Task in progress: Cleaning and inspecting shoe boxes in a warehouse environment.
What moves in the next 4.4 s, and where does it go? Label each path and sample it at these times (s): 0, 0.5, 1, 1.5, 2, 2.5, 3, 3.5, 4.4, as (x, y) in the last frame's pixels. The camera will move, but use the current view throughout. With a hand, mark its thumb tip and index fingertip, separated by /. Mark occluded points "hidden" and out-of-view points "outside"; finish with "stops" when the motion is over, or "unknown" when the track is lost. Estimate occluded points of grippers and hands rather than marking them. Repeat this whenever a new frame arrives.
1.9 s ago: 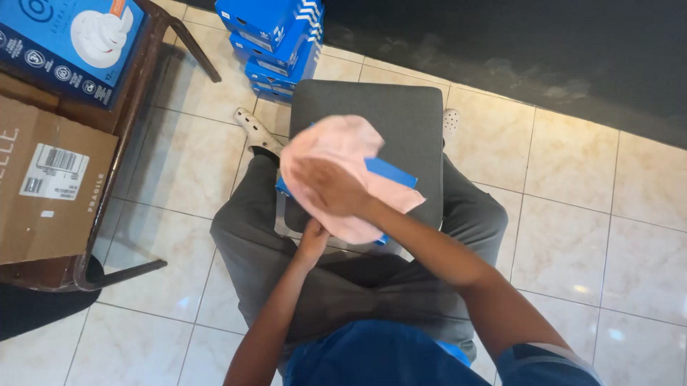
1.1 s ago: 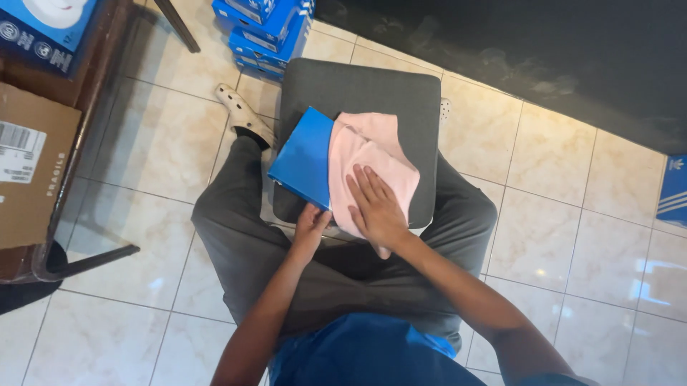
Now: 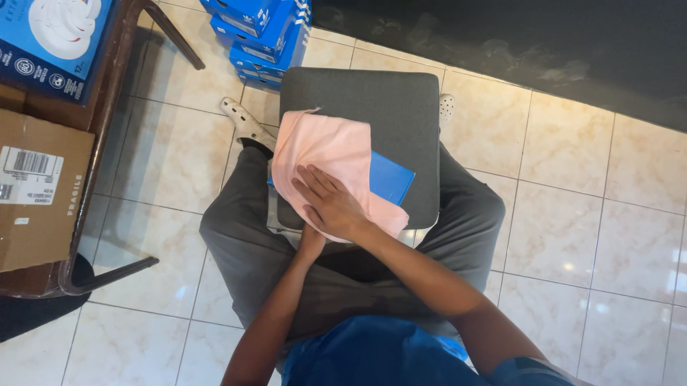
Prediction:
pink cloth: (331, 169) (332, 170) (333, 168) (339, 170) (352, 173) (373, 181) (377, 192) (315, 146) (347, 152)
blue shoe box with white stripes: (343, 184) (344, 185) (346, 183) (345, 182) (334, 174) (339, 182) (347, 192) (343, 183) (331, 177)
left hand: (332, 213)/(332, 207) (332, 215)/(332, 210) (332, 215)/(333, 211) (332, 215)/(333, 213) (327, 215)/(328, 211) (327, 218)/(332, 213) (323, 213)/(328, 209) (324, 213)/(334, 217) (317, 182)/(311, 162)
right hand: (304, 209)/(292, 183) (307, 207)/(294, 182) (308, 204)/(297, 183) (334, 207)/(324, 188) (329, 157)/(331, 127) (353, 146)/(360, 150) (361, 145)/(366, 147) (271, 161)/(284, 154) (387, 177)/(381, 158)

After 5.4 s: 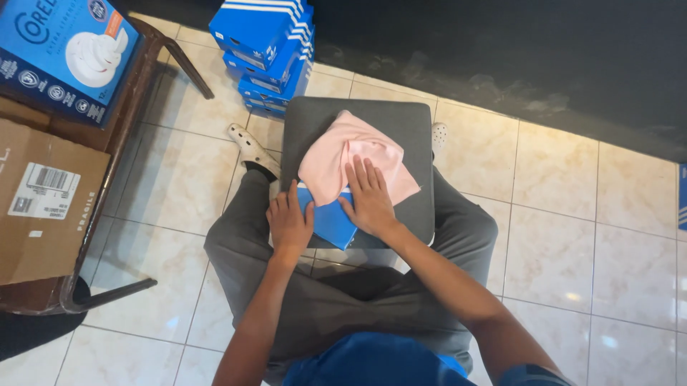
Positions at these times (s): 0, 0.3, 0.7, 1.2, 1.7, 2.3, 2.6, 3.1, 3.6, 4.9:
pink cloth: (356, 159) (364, 141) (368, 144) (321, 185) (296, 191) (323, 281) (310, 241) (295, 214) (313, 217) (320, 186)
blue shoe box with white stripes: (346, 193) (344, 191) (346, 192) (340, 212) (330, 214) (327, 205) (328, 207) stops
left hand: (312, 203)/(293, 182) (314, 202)/(296, 182) (318, 213)/(300, 194) (283, 231)/(301, 221) (278, 240)/(267, 223) (267, 235)/(267, 218) (275, 232)/(273, 209) (269, 228)/(269, 206) (267, 229)/(262, 208) (271, 236)/(264, 213)
right hand: (337, 200)/(346, 165) (362, 154)/(376, 128) (373, 205)/(382, 191) (324, 260)/(300, 242) (281, 219)/(291, 168) (338, 303)/(326, 297) (289, 281)/(281, 245) (270, 208)/(266, 196) (313, 194)/(295, 210) (305, 185)/(304, 174)

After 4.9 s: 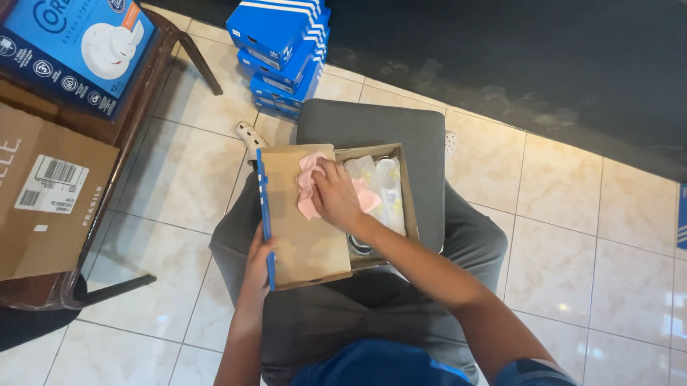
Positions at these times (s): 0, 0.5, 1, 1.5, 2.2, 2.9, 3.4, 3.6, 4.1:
pink cloth: (327, 190) (323, 169) (310, 246) (315, 233) (324, 184) (334, 243) (414, 208) (386, 223) (397, 167)
blue shoe box with white stripes: (339, 212) (341, 211) (337, 211) (340, 212) (341, 216) (353, 215) (375, 203) (375, 194) (383, 202)
left hand: (277, 239)/(270, 216) (274, 227)/(257, 196) (255, 225)/(250, 197) (264, 228)/(253, 207) (283, 234)/(263, 208) (277, 235)/(275, 204) (376, 250)/(383, 233) (377, 270)/(375, 251) (366, 263)/(378, 246)
right hand: (313, 188)/(312, 177) (299, 166)/(301, 155) (284, 259)/(281, 247) (275, 242)/(273, 234) (307, 179)/(308, 178) (321, 245)/(323, 256) (420, 198)/(417, 188) (362, 218)/(356, 205) (376, 149)/(375, 143)

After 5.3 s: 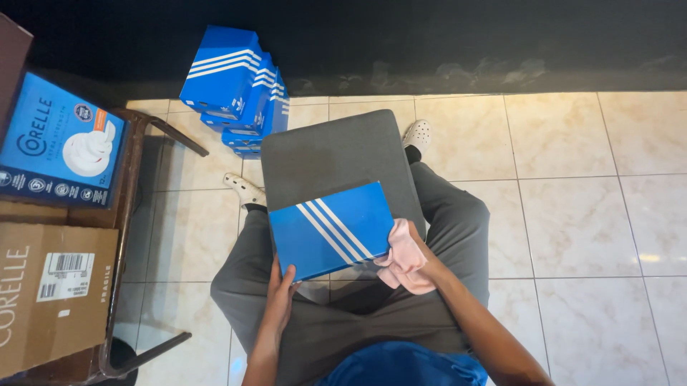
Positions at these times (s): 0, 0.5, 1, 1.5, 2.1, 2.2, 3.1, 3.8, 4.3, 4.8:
pink cloth: (404, 259) (404, 258) (424, 161) (394, 20) outside outside outside (345, 168) stops
blue shoe box with white stripes: (332, 232) (337, 229) (349, 117) outside outside outside outside hidden hidden hidden
blue shoe box with white stripes: (221, 71) (221, 71) (221, 71) (221, 71) (221, 71) (221, 71) (221, 71) (221, 71) (221, 71) (208, 101)
left hand: (292, 265)/(281, 247) (297, 264)/(285, 245) (295, 166)/(285, 144) outside (329, 249)/(328, 239) (333, 254)/(331, 243) (318, 260)/(318, 241) (276, 221)/(277, 209) (205, 142)/(196, 120) (202, 143)/(196, 126)
right hand: (408, 229)/(410, 234) (411, 218)/(411, 228) (449, 111)/(437, 125) outside outside outside outside (340, 198)/(331, 186) (337, 206)/(329, 193) (337, 203)/(330, 194)

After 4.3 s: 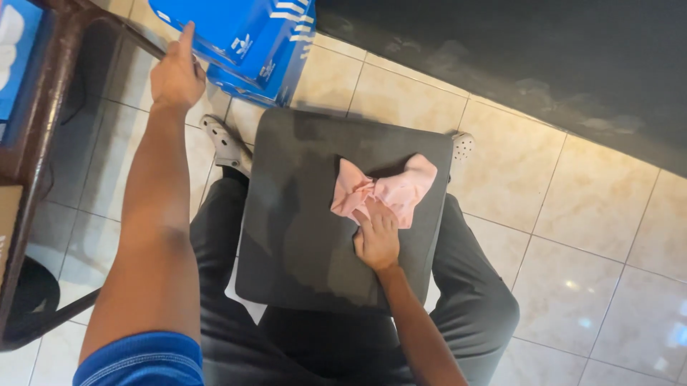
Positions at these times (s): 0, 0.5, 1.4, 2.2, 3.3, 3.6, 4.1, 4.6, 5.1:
pink cloth: (383, 191) (384, 191) (386, 187) (419, 356) (363, 320) (426, 320) (367, 314) (337, 263) (329, 291)
blue shoe box with white stripes: (220, 21) (218, 29) (217, 50) (331, 300) (373, 369) (362, 358) (359, 326) (348, 325) (355, 304)
left hand: (195, 64)/(187, 22) (189, 64)/(184, 34) (217, 68)/(197, 59) (260, 290)/(265, 275) (288, 325)/(286, 324) (278, 325)/(281, 325) (294, 312)/(262, 281) (319, 318)/(299, 288) (316, 306)/(301, 279)
right hand: (359, 230)/(355, 211) (361, 230)/(356, 215) (366, 223)/(361, 208) (439, 355)/(432, 350) (314, 342)/(301, 316) (371, 309)/(371, 285) (320, 328)/(311, 305) (293, 279)/(274, 258) (286, 288)/(276, 265)

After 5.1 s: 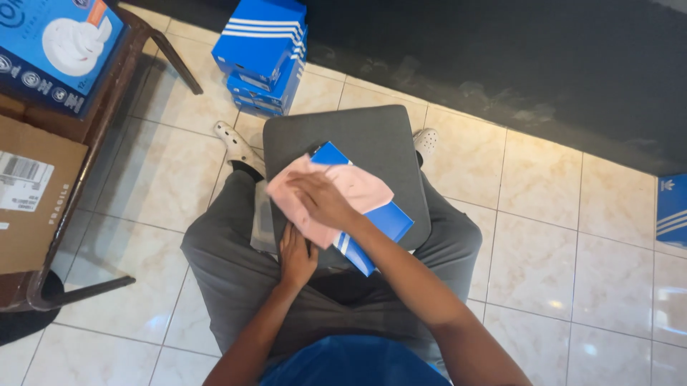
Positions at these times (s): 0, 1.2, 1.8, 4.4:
pink cloth: (325, 195) (351, 172) (355, 189) (344, 201)
left hand: (314, 246)/(301, 220) (313, 235)/(314, 222) outside (440, 370)/(464, 374)
right hand: (294, 192)/(286, 177) (338, 168)/(343, 146) (338, 191)/(341, 191) (306, 203)/(311, 178)

